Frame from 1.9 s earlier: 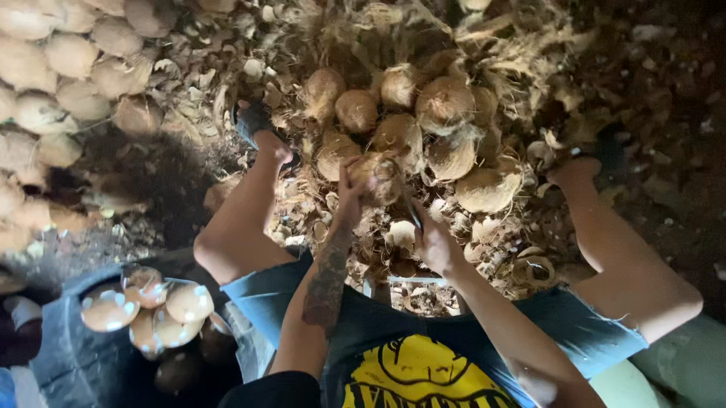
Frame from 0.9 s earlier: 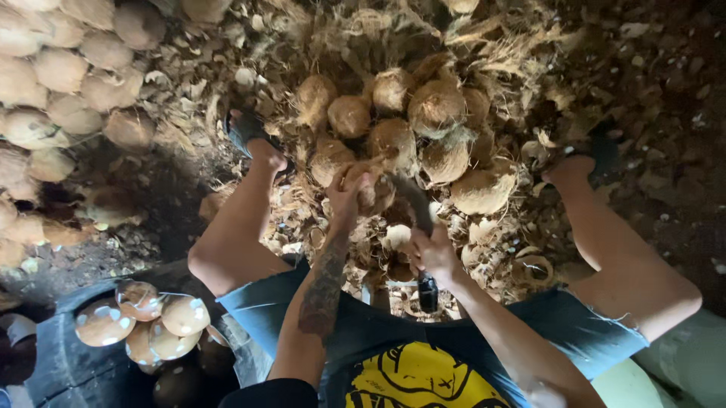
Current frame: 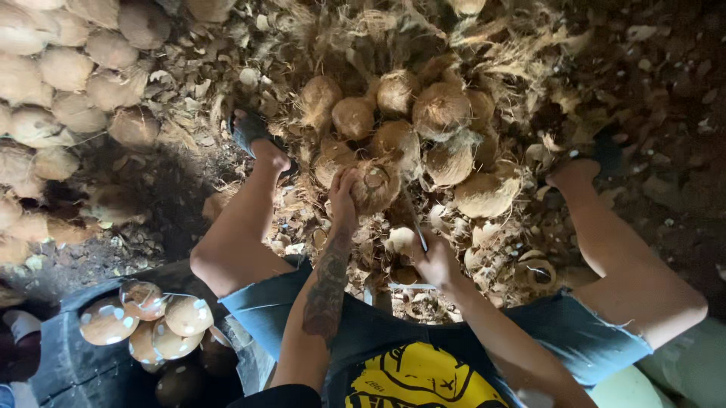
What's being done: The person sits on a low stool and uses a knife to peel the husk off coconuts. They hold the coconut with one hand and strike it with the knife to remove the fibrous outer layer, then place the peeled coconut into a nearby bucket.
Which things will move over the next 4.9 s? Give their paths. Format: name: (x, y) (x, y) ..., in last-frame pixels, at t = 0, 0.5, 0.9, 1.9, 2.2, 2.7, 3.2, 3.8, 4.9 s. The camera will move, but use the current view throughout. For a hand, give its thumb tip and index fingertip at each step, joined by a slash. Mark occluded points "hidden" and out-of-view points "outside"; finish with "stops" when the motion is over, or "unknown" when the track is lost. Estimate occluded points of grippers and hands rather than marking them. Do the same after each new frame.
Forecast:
curved knife with black handle: (415, 221) (413, 227) (412, 222) (419, 225) (407, 226) (401, 215) (420, 240) (441, 241) (424, 233)
left hand: (360, 176)/(355, 170) (356, 177)/(351, 171) (360, 174)/(351, 168) (382, 186)/(367, 171) (370, 181)/(357, 173) (358, 180)/(353, 165) (398, 188)/(381, 171) (352, 173)/(338, 166) (359, 179)/(351, 174)
right hand: (408, 244)/(410, 253) (412, 258)/(413, 264) (417, 257)/(422, 262) (404, 273)/(417, 288) (407, 271)/(411, 269) (413, 265)/(418, 254) (408, 278)/(411, 286) (415, 270)/(416, 274) (418, 264)/(418, 268)

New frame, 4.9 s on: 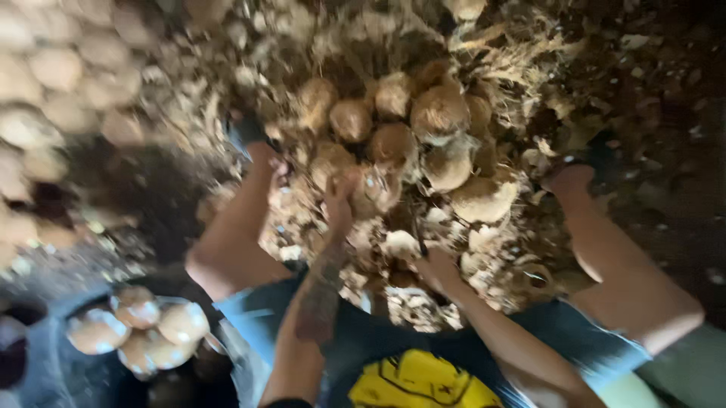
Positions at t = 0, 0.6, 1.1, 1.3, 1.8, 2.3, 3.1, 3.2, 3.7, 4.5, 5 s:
curved knife with black handle: (417, 235) (398, 226) (414, 234) (423, 228) (408, 221) (410, 244) (488, 275) (473, 275) (427, 266) (417, 236) (427, 241)
left hand: (354, 179)/(346, 172) (360, 183)/(351, 171) (381, 173)/(372, 171) (376, 168)/(365, 168) (349, 168)/(354, 173) (353, 175)/(360, 181) (348, 174)/(348, 177) (352, 177)/(355, 181) (360, 175)/(364, 189) (358, 177)/(358, 191) (361, 179)/(359, 193)
right hand: (411, 265)/(410, 269) (400, 258)/(414, 272) (418, 277)/(420, 289) (418, 269)/(420, 285) (409, 270)/(411, 274) (409, 272)/(418, 285) (428, 295)/(433, 304) (425, 293)/(429, 299) (409, 261)/(413, 273) (423, 279)/(427, 277) (421, 269)/(427, 272)

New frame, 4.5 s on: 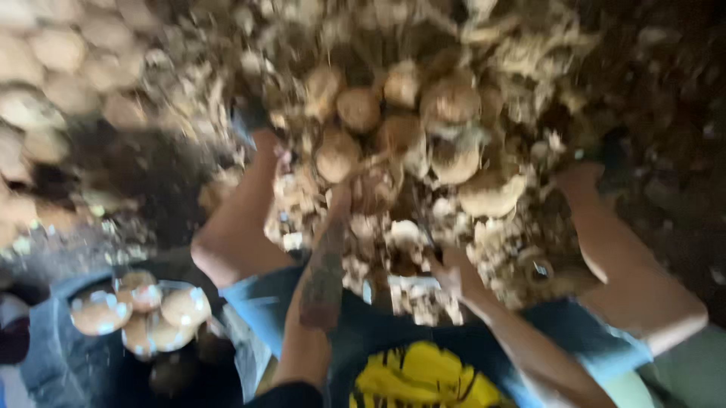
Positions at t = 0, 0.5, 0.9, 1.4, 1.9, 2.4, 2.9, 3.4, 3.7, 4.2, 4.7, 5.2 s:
curved knife with black handle: (427, 232) (437, 237) (425, 204) (455, 254) (423, 210) (423, 223) (418, 231) (460, 224) (405, 230) (457, 303) (417, 237) (420, 223)
left hand: (368, 171)/(369, 186) (372, 173)/(369, 188) (370, 175)/(364, 169) (375, 175)/(374, 178) (365, 174)/(363, 173) (362, 174)/(363, 173) (356, 172)/(360, 173) (360, 172)/(360, 174) (363, 174)/(364, 176) (358, 168)/(362, 175) (379, 174)/(360, 166) (369, 163)/(368, 166)
right hand: (433, 275)/(437, 274) (430, 265)/(436, 268) (426, 257)/(429, 254) (428, 282)/(431, 289) (428, 260)/(426, 264) (429, 265)/(431, 268) (418, 262)/(421, 268) (431, 276)/(432, 283) (415, 273)/(416, 278) (413, 264)/(414, 264) (406, 263)/(409, 269) (423, 263)/(425, 271)

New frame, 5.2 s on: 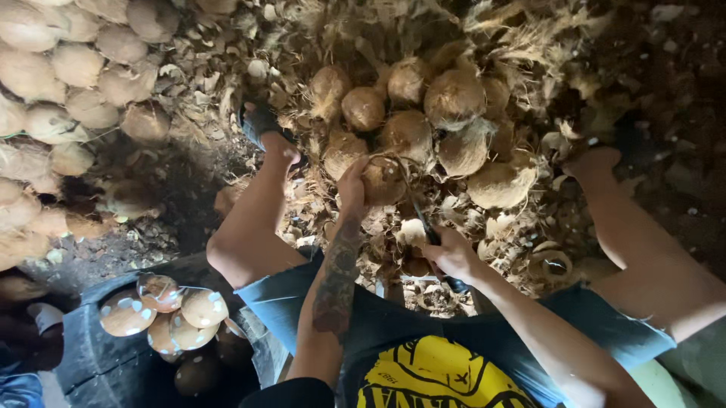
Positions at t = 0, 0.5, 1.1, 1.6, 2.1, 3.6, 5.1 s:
curved knife with black handle: (422, 218) (425, 224) (439, 221) (430, 225) (432, 237) (430, 219) (420, 204)
right hand: (426, 257)/(429, 265) (414, 243)/(425, 261) (434, 256)/(441, 266) (429, 262)/(441, 279) (428, 256)/(433, 263) (436, 257)/(437, 261) (430, 250)/(431, 250)

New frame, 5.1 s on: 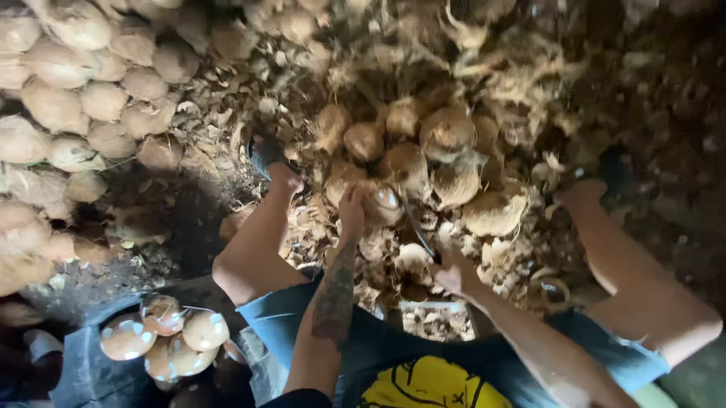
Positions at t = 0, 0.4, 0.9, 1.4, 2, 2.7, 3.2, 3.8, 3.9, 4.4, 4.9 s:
brown coconut with partial husk: (379, 204) (379, 208) (379, 207) (389, 219) (380, 215) (379, 213) (377, 216) (373, 214) (374, 215) (372, 213) (378, 216)
curved knife with black handle: (420, 232) (418, 233) (416, 230) (457, 305) (464, 252) (448, 239) (439, 257) (409, 249) (408, 245) (459, 230) (401, 245)
left hand: (364, 193)/(365, 189) (360, 190)/(368, 191) (376, 194)/(373, 188) (368, 203)/(385, 204) (359, 207)/(372, 205) (343, 208)/(363, 202) (363, 204)/(356, 192) (356, 207)/(354, 195) (358, 208)/(354, 195) (353, 202)/(352, 199) (366, 202)/(360, 203)
right hand: (430, 278)/(431, 278) (427, 266)/(425, 263) (421, 278)/(421, 270) (428, 295)/(432, 299) (423, 309)/(428, 317) (422, 298)/(426, 300) (426, 294)/(427, 306) (414, 285)/(415, 294) (409, 282)/(413, 293) (426, 293)/(432, 292) (413, 286)/(414, 282)

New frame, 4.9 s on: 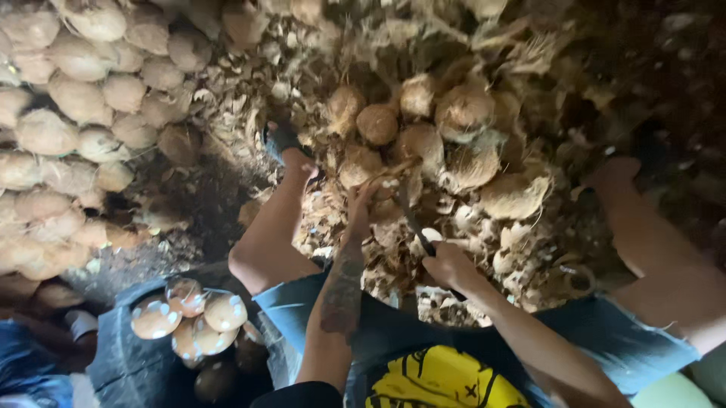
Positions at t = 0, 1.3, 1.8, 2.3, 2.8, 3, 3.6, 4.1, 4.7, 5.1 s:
curved knife with black handle: (415, 224) (424, 231) (418, 234) (459, 263) (423, 234) (460, 214) (427, 234) (446, 241) (423, 233) (422, 238)
left hand: (378, 181)/(372, 182) (397, 183)/(375, 173) (376, 182)/(359, 187) (370, 181)/(368, 189) (382, 185)/(374, 188) (372, 186)/(365, 195) (368, 185)/(359, 188) (369, 186)/(369, 184) (366, 189)/(372, 188) (381, 178)/(378, 176)
right hand: (427, 265)/(429, 261) (427, 273)/(431, 271) (427, 272)/(427, 273) (430, 273)/(431, 274) (423, 271)/(422, 268) (437, 261)/(441, 259) (433, 276)/(438, 281) (436, 264)/(443, 282) (430, 275)/(439, 276) (409, 277)/(413, 279)

